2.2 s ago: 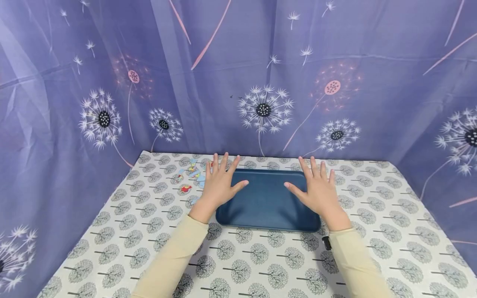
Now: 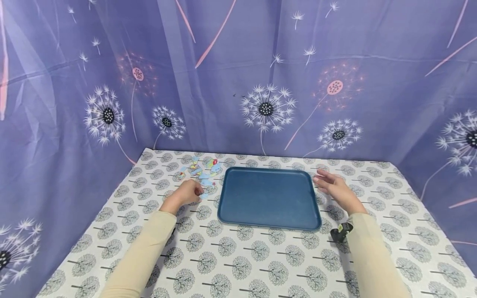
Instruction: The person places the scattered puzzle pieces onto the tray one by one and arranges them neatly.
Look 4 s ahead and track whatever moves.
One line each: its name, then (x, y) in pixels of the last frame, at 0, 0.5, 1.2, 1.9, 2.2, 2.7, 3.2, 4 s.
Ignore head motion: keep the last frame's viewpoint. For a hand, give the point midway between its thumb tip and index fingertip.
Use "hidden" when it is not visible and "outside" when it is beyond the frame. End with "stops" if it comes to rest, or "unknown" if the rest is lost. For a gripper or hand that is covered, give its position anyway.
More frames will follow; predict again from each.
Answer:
small light blue puzzle piece: (203, 196) (204, 196) (204, 194) (216, 187) (227, 181) (248, 175) (270, 172) (296, 174)
left hand: (204, 197) (204, 198) (204, 196) (218, 182) (229, 178) (251, 172) (273, 168) (298, 172)
right hand: (319, 176) (316, 185) stops

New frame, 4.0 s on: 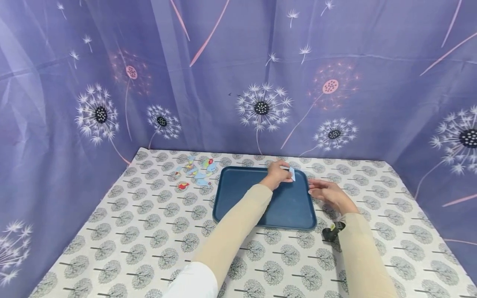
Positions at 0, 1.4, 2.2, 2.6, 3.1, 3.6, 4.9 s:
left hand: (294, 172) (298, 177) (282, 168) (267, 158) (237, 157) (204, 159) (178, 171)

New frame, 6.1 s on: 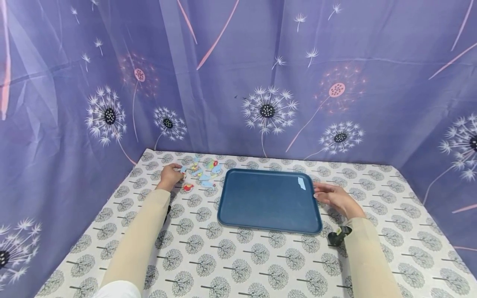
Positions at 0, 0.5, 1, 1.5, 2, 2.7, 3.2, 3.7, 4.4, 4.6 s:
blue and multicolored puzzle piece: (183, 173) (190, 168) (214, 164) (237, 164) (261, 167) (280, 177) (287, 180) (290, 182) stops
left hand: (184, 171) (192, 167) (214, 162) (239, 160) (263, 163) (282, 173) (289, 178) (293, 182) stops

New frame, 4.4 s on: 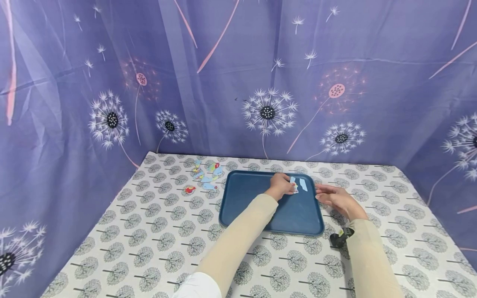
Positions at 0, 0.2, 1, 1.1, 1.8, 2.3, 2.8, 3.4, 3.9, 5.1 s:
left hand: (295, 185) (295, 185) (288, 176) (285, 174) (244, 167) (211, 169) (191, 177) (190, 186) (192, 189) (195, 185)

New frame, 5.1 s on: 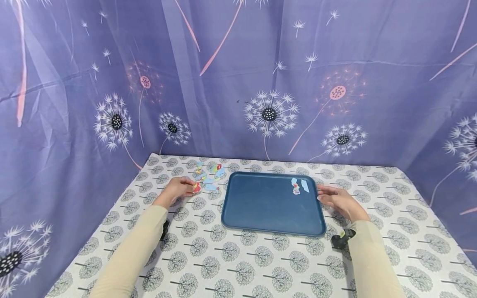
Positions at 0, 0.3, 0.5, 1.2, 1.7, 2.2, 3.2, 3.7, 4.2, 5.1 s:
red and yellow puzzle piece: (196, 188) (203, 184) (210, 180) (238, 176) (255, 175) (271, 177) (284, 183) stops
left hand: (197, 186) (204, 182) (211, 180) (239, 174) (257, 173) (273, 176) (286, 182) (288, 182) (286, 181) (262, 166)

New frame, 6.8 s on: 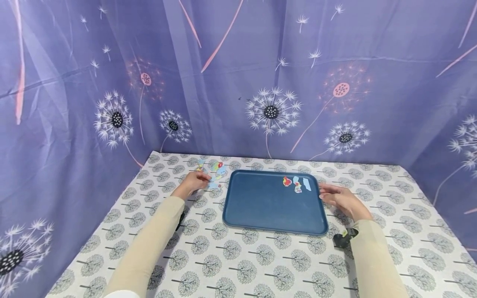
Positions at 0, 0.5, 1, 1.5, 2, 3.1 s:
light blue puzzle piece with pink spot: (213, 185) (215, 185) (214, 184) (215, 183) (221, 178) (248, 173)
left hand: (212, 181) (214, 185) (215, 185) (215, 182) (221, 179) (247, 172)

